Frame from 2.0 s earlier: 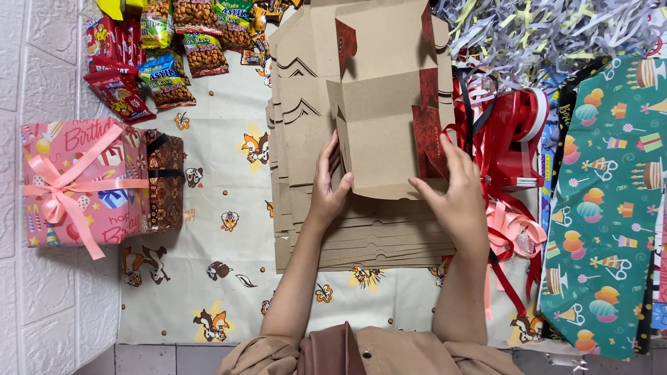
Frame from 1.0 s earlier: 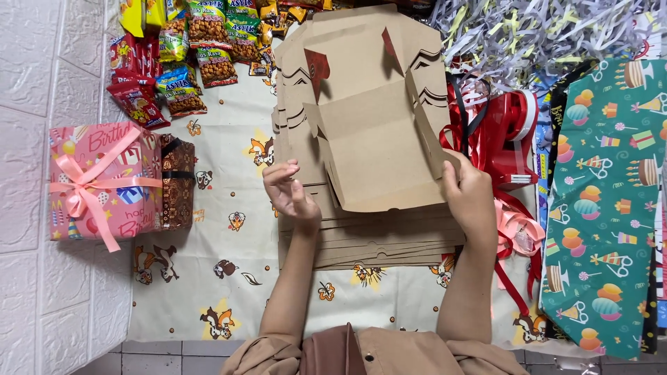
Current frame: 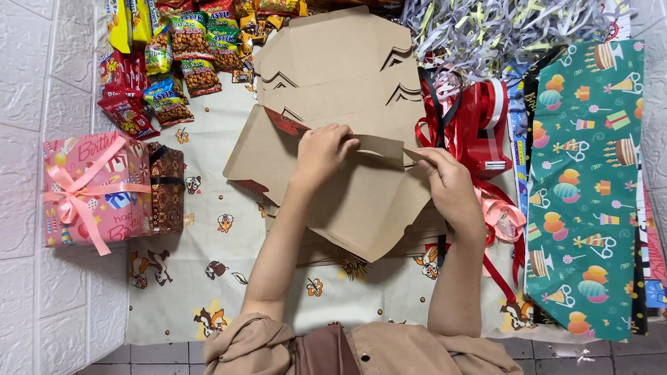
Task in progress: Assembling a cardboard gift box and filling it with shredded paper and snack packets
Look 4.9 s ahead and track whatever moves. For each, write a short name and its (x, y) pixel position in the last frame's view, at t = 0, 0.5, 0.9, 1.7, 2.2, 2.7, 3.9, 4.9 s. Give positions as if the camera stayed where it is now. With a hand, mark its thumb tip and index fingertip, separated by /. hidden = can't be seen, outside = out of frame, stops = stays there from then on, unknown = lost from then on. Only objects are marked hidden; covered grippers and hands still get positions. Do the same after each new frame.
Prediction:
brown cardboard gift box with red flaps: (333, 182) (331, 179) (329, 182) (327, 186) (339, 166) (346, 139) (348, 127) (350, 126)
left hand: (356, 142)/(350, 142) (362, 143)/(358, 139) (359, 150)/(360, 140) (369, 167)/(371, 165) (256, 159)/(265, 147) (304, 167)/(295, 144) (302, 166)/(302, 179) (301, 163)/(306, 175)
right hand: (422, 161)/(409, 156) (408, 170)/(407, 161) (408, 165)/(407, 160) (383, 175)/(400, 159) (411, 159)/(403, 143) (383, 161)/(414, 132) (316, 124)/(311, 126) (300, 146)/(303, 147)

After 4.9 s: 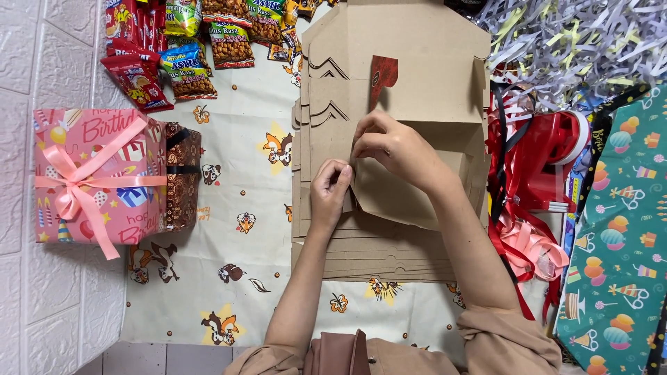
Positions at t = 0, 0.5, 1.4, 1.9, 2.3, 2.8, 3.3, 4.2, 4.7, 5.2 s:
brown cardboard gift box with red flaps: (419, 135) (420, 137) (420, 134) (423, 135) (408, 164) (397, 186) (397, 187) (396, 186) (409, 152) (409, 137)
left hand: (349, 167)/(351, 180) (349, 168)/(351, 182) (357, 167)/(352, 168) (354, 169)/(348, 143) (384, 188)/(382, 162) (441, 150)/(444, 148) (450, 147)/(447, 147) (460, 168)/(458, 170) (437, 180)/(448, 179) (359, 166)/(348, 124)
right hand: (358, 150)/(363, 154) (358, 161)/(357, 163) (387, 176)/(376, 164) (468, 190)/(496, 164) (481, 189)/(473, 166) (472, 188)/(463, 166) (473, 184)/(462, 162) (464, 183)/(459, 157) (482, 183)/(479, 156) (463, 170)/(469, 138)

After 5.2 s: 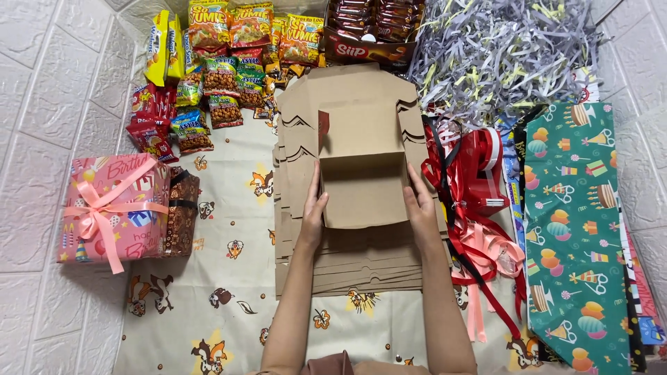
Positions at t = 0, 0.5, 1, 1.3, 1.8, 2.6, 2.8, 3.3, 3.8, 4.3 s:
left hand: (326, 191)/(317, 163) (324, 193)/(315, 165) (335, 208)/(333, 176) (335, 201)/(334, 176) (331, 199)/(333, 178) (330, 199)/(333, 180) (326, 199)/(334, 191) (349, 210)/(340, 224) (348, 208)/(340, 226) (356, 213)/(360, 205)
right hand: (405, 185)/(408, 164) (406, 191)/(411, 166) (397, 196)/(394, 173) (401, 195)/(395, 174) (402, 195)/(395, 174) (402, 196)/(396, 176) (403, 195)/(397, 174) (401, 198)/(399, 175) (405, 198)/(402, 176) (463, 165)/(464, 149)

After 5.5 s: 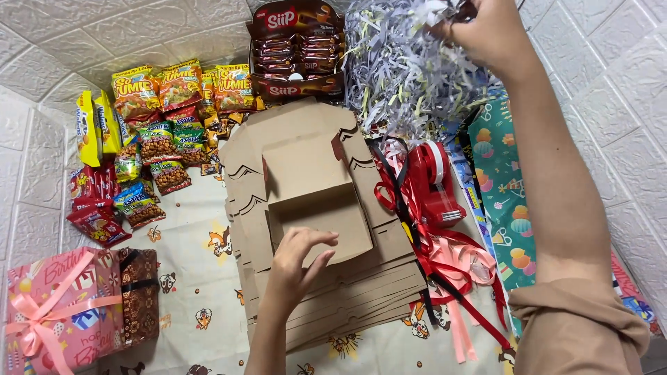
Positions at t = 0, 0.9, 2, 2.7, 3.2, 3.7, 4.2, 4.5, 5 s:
handful of lilac and yellow shredded paper: (436, 19) (309, 228) (266, 259) (319, 233) (313, 239) (316, 239) (306, 238) (311, 239) (317, 237)
left hand: (333, 253)/(334, 235) (343, 250)/(330, 215) (313, 256)/(295, 213) (303, 252)/(298, 217) (266, 239)/(274, 229) (252, 239)/(259, 229) (267, 252)/(256, 234) (274, 282)/(271, 257) (299, 238)/(301, 222)
right hand: (423, 31)/(441, 12) (352, 231)/(334, 186) (326, 231)/(321, 222) (360, 212)/(339, 192) (309, 328)/(279, 318) (306, 299)/(304, 298) (327, 236)/(318, 207) (325, 247)/(319, 234) (321, 259)/(318, 261)

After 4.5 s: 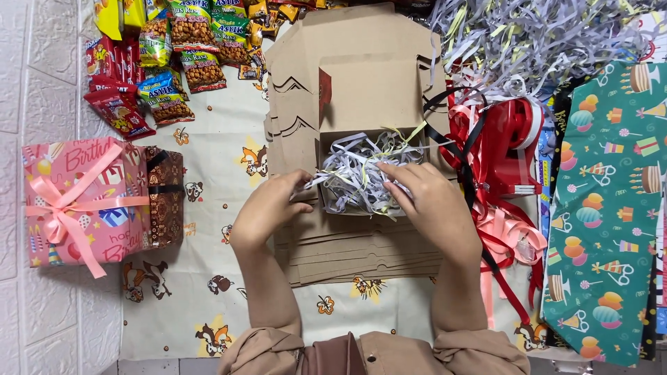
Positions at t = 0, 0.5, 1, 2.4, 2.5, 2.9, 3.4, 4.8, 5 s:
left hand: (311, 210)/(310, 182) (357, 170)/(365, 152) (372, 193)/(383, 171) (367, 176)/(380, 147) (369, 177)/(381, 157) (356, 180)/(367, 194) (332, 174)/(350, 176) (366, 203)/(365, 199) (372, 200)/(368, 190)
right hand: (386, 187)/(379, 170) (366, 197)/(360, 197) (411, 183)/(405, 177) (443, 158)/(421, 143) (456, 157)/(433, 138) (410, 177)/(391, 161) (457, 171)/(432, 179) (397, 180)/(393, 150) (379, 197)/(375, 159)

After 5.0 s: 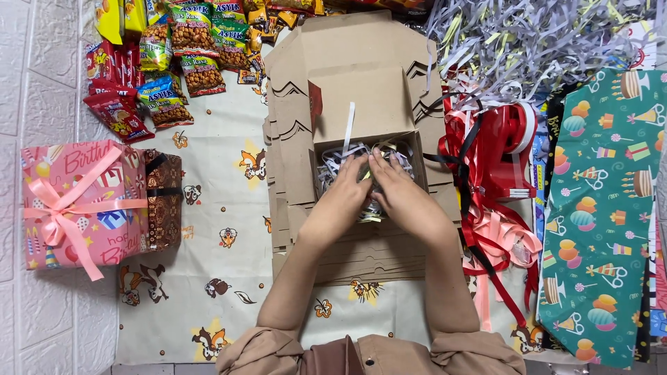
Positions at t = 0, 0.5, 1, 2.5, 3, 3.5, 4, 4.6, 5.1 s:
handful of lilac and yellow shredded paper: (368, 182) (367, 183) (368, 183) (370, 178) (370, 177) (350, 181) (341, 160) stops
left hand: (369, 198)/(366, 188) (364, 197)/(361, 187) (363, 198)/(360, 185) (368, 197)/(369, 174) (346, 175)/(354, 174) (329, 174)/(335, 166) (198, 178)/(207, 165) (151, 159)/(161, 148) (141, 143)/(136, 127)
right hand: (376, 195)/(373, 157) (375, 194)/(379, 160) (375, 193)/(375, 159) (400, 182)/(396, 155) (394, 182)/(387, 157) (367, 190)/(357, 172) (271, 181)/(254, 167) (137, 36)/(121, 23) (130, 32)/(113, 5)

